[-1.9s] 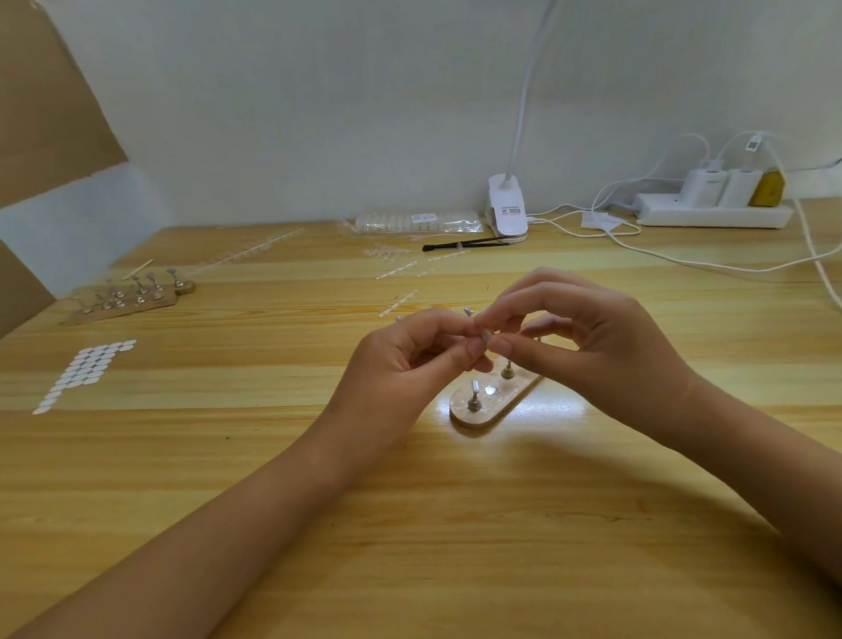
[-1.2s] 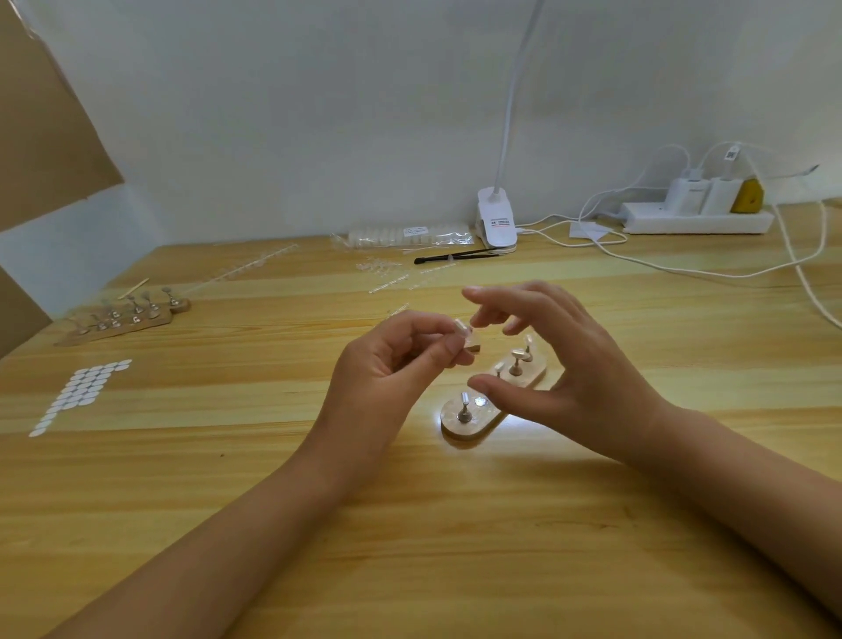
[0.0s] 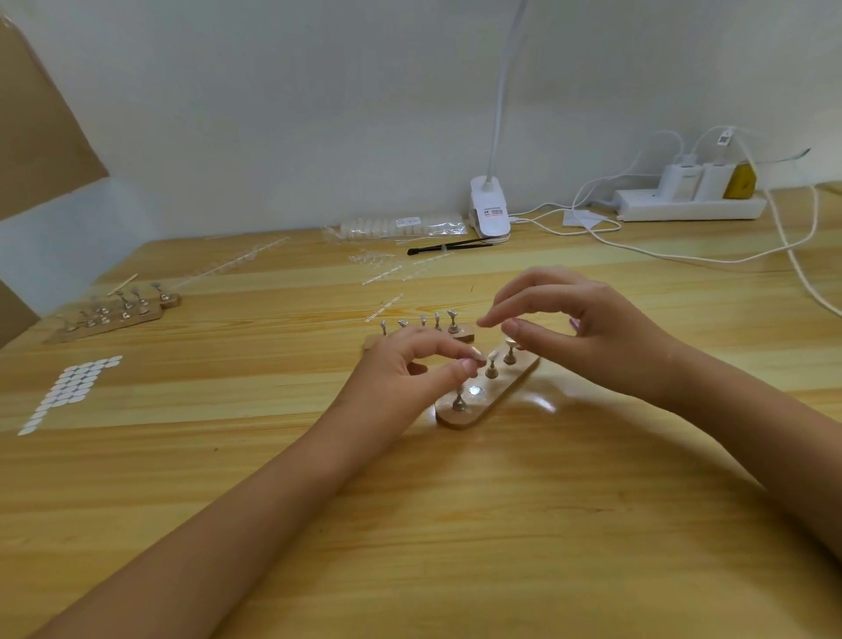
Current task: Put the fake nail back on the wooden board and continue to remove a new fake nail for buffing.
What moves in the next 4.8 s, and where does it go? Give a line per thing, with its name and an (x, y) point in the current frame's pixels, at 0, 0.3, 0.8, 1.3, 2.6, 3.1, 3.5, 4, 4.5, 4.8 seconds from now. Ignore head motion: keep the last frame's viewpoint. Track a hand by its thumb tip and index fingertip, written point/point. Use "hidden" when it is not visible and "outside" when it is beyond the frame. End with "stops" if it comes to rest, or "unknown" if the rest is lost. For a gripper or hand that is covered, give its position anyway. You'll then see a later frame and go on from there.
pink and purple nail buffer: hidden hidden hidden hidden hidden (586, 327) (483, 300) (473, 325) (473, 337) (472, 346)
metal holder with clear fake nail: (476, 358) (479, 371) (480, 377) (471, 385) stops
metal holder with clear fake nail: (492, 368) (492, 368) (492, 368) hidden (486, 343) (455, 317) (465, 316) (459, 323) stops
left hand: (478, 363)/(489, 358) (480, 371)/(492, 371) (480, 369)/(491, 372) (496, 344)/(494, 367) (484, 335)/(499, 346) (459, 318)/(476, 328) (460, 310)/(478, 320) (460, 322)/(471, 329) (454, 321)/(462, 330) (456, 324)/(457, 337)
right hand: (503, 329)/(482, 326) (494, 377)/(487, 351) (494, 374)/(484, 345) (492, 370)/(486, 352) (481, 343)/(476, 326) (580, 337)/(556, 316) (482, 338)/(477, 272) (480, 347)/(475, 288) (477, 357)/(468, 297) (474, 364)/(467, 299)

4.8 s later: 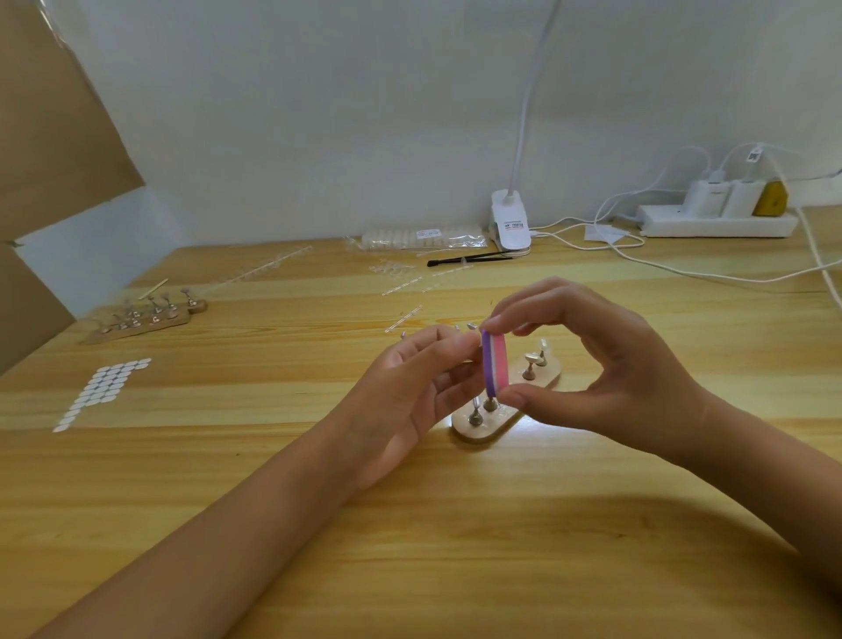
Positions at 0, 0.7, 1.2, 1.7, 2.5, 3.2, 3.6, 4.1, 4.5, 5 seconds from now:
pink and purple nail buffer: (495, 362) (501, 364) (497, 369) (504, 369) (517, 341) (530, 286) (512, 315) (495, 347) (501, 332) (497, 333)
metal holder with clear fake nail: (479, 341) (482, 344) (475, 343) (479, 353) (489, 361) (462, 313) (454, 315) (465, 331) stops
left hand: (479, 340)/(478, 352) (486, 338)/(511, 357) (473, 330)/(498, 349) (479, 350)/(508, 365) (484, 360)/(510, 368) (457, 310)/(490, 317) (461, 322)/(465, 319) (483, 349)/(471, 333) (484, 351)/(472, 332) (483, 348)/(471, 325)
right hand: (496, 381)/(491, 315) (494, 379)/(491, 318) (489, 396)/(497, 322) (497, 394)/(508, 319) (527, 342)/(515, 306) (562, 265)/(500, 262) (542, 272)/(481, 309) (511, 299)/(476, 342) (521, 291)/(478, 333) (518, 295)/(474, 322)

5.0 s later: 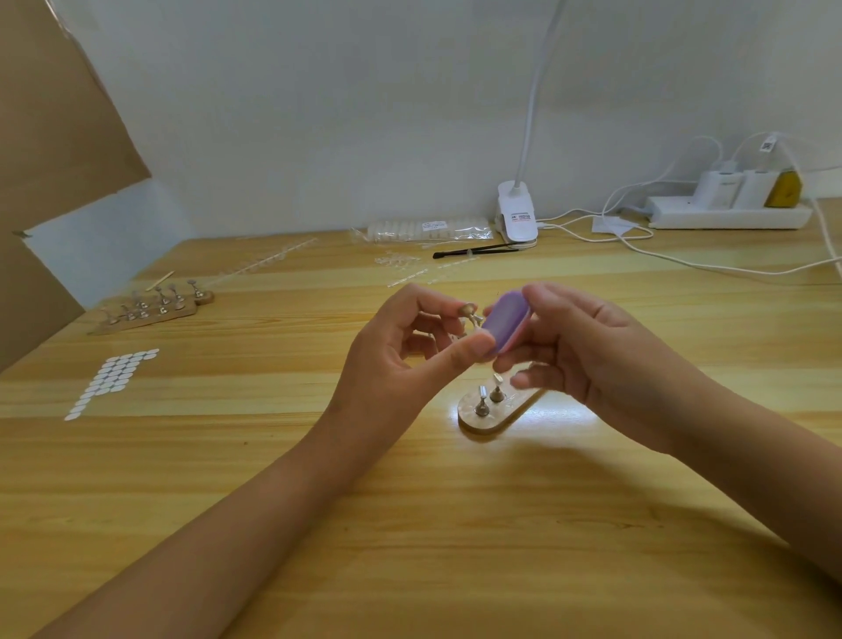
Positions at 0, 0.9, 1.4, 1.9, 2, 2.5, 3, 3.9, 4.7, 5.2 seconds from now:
pink and purple nail buffer: (505, 323) (537, 282) (509, 308) (503, 318) (506, 316) (500, 318) (492, 332) (515, 352) (495, 336) (516, 320)
metal holder with clear fake nail: (471, 316) (464, 309) (469, 313) (469, 315) (472, 317) (464, 307) (468, 312) (496, 337) (488, 332) (486, 327)
left hand: (491, 338)/(479, 315) (484, 329)/(473, 303) (489, 333)/(480, 308) (493, 335)/(481, 309) (494, 337)/(482, 308) (488, 330)/(476, 298) (489, 334)/(478, 297) (511, 357)/(498, 314) (503, 355)/(492, 307) (508, 354)/(499, 313)
right hand: (527, 285)/(482, 312) (561, 248)/(508, 277) (534, 270)/(481, 297) (531, 278)/(480, 306) (532, 278)/(479, 304) (519, 289)/(480, 313) (512, 302)/(469, 320) (508, 309)/(484, 329) (508, 296)/(468, 331) (526, 293)/(483, 321)

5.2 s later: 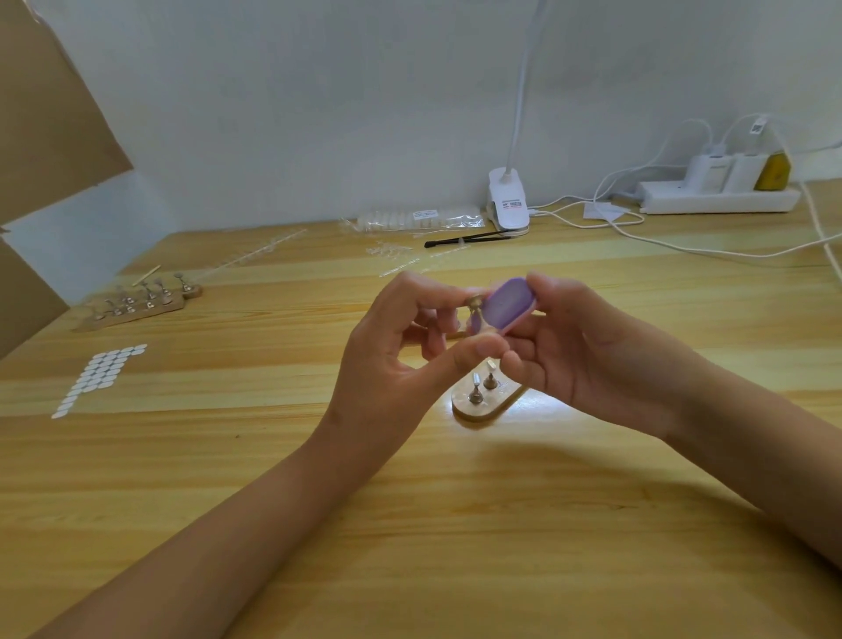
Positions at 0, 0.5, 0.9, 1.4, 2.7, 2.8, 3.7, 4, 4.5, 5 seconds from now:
pink and purple nail buffer: (508, 304) (494, 314) (501, 297) (509, 302) (530, 346) (526, 354) (517, 337) (514, 337) (515, 333) (517, 342)
metal holder with clear fake nail: (478, 312) (465, 297) (459, 295) (471, 307) (497, 338) (492, 339) (490, 339) (485, 335) (490, 342) (490, 345)
left hand: (500, 339)/(490, 297) (485, 321)/(476, 289) (480, 318)/(470, 287) (486, 328)/(470, 295) (522, 368)/(493, 337) (515, 364)/(492, 340) (508, 359)/(490, 360) (496, 348)/(484, 351) (507, 357)/(490, 357) (510, 362)/(491, 359)
right hand: (518, 277)/(475, 307) (509, 280)/(466, 310) (528, 261)/(479, 293) (510, 263)/(485, 311) (510, 296)/(521, 348) (510, 307)/(523, 353) (521, 291)/(493, 311) (525, 312)/(492, 314) (530, 315)/(495, 317) (520, 317)/(494, 319)

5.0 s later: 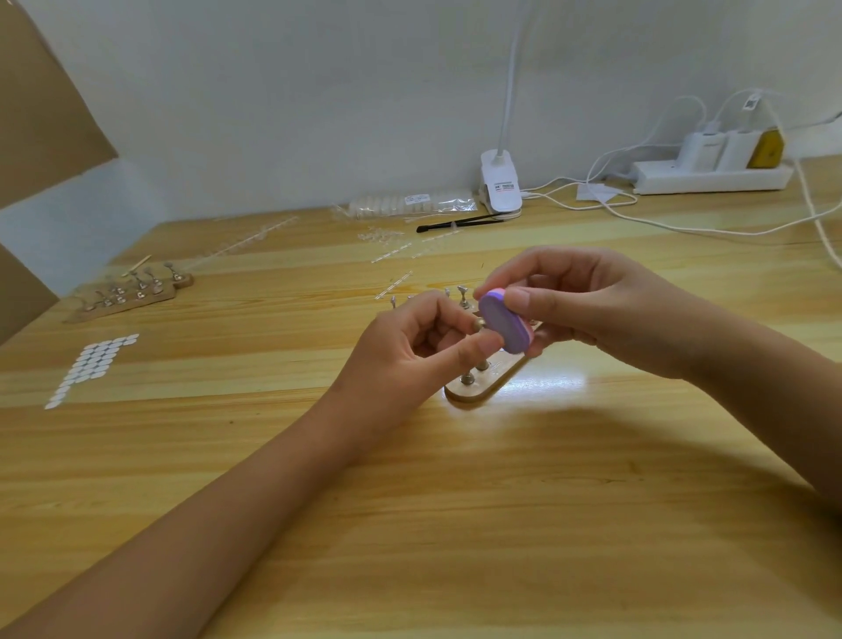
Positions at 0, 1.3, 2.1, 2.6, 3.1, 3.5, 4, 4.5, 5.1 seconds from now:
pink and purple nail buffer: (505, 321) (561, 306) hidden hidden hidden (584, 306) stops
metal holder with clear fake nail: (479, 325) (456, 296) (470, 328) (500, 336) stops
metal holder with clear fake nail: hidden (521, 324) (521, 324) (521, 324) (523, 321) (529, 309) (484, 327) (481, 307) (438, 292)
left hand: (498, 341)/(481, 339) (466, 293)/(468, 326) (474, 318)/(473, 356) (443, 280)/(453, 342) (446, 285)/(460, 343) (459, 293)/(463, 327) (490, 336)/(495, 335) (474, 304)/(487, 319) (442, 272)/(461, 299)
right hand: (508, 296)/(483, 299) (555, 297)/(558, 296) (478, 340)/(462, 319) (506, 339)/(491, 321) (518, 339)/(510, 310) (520, 316)/(521, 302) (479, 332)/(481, 325) (488, 311)/(469, 300) (551, 250)/(532, 226)

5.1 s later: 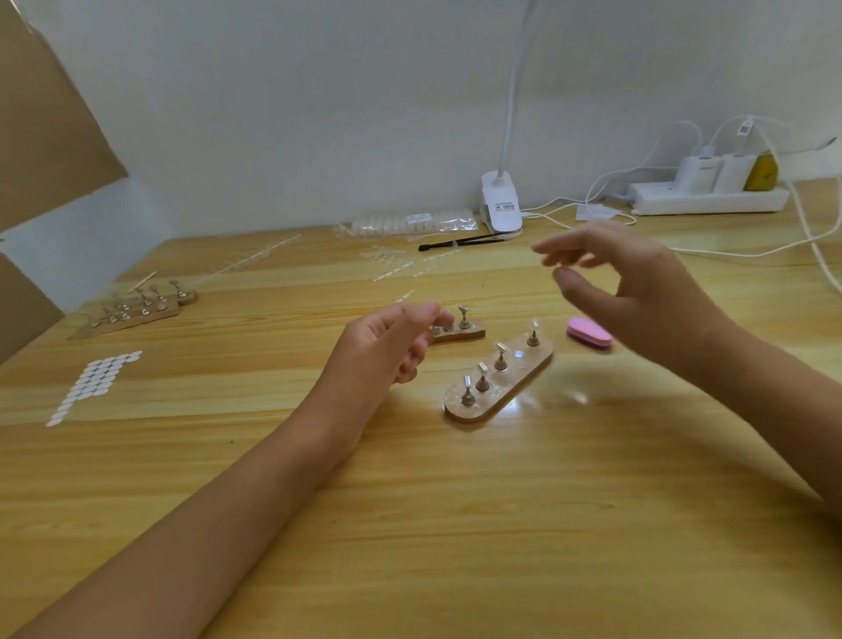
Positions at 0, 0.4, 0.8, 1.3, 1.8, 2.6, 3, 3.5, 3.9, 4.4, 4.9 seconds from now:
pink and purple nail buffer: (589, 332) (584, 324) (508, 315) (512, 296) (499, 324) (490, 342) (484, 329) (492, 352) (492, 347) (489, 340) (501, 356)
metal holder with clear fake nail: (438, 316) (446, 318) (473, 327) (469, 329) (471, 332) (463, 335) (480, 365) (466, 340) (467, 344) (475, 359) (469, 343)
left hand: (443, 295)/(461, 321) (445, 305)/(475, 332) (470, 324)/(484, 343) (470, 333)/(480, 349) (474, 340)/(477, 335) (472, 346)/(475, 353) (497, 371)/(488, 372) (477, 350)/(478, 353) (484, 355)/(481, 362) (491, 367)/(484, 371) (480, 350)/(477, 359)
right hand: (550, 273)/(531, 249) (565, 318)/(554, 287) (488, 341)/(470, 297) (494, 299)/(457, 317) (491, 319)/(453, 298) (499, 330)/(470, 330) (501, 321)/(468, 307) (491, 339)/(471, 313) (497, 334)/(479, 321) (496, 330)/(475, 315) (506, 337)/(477, 329)

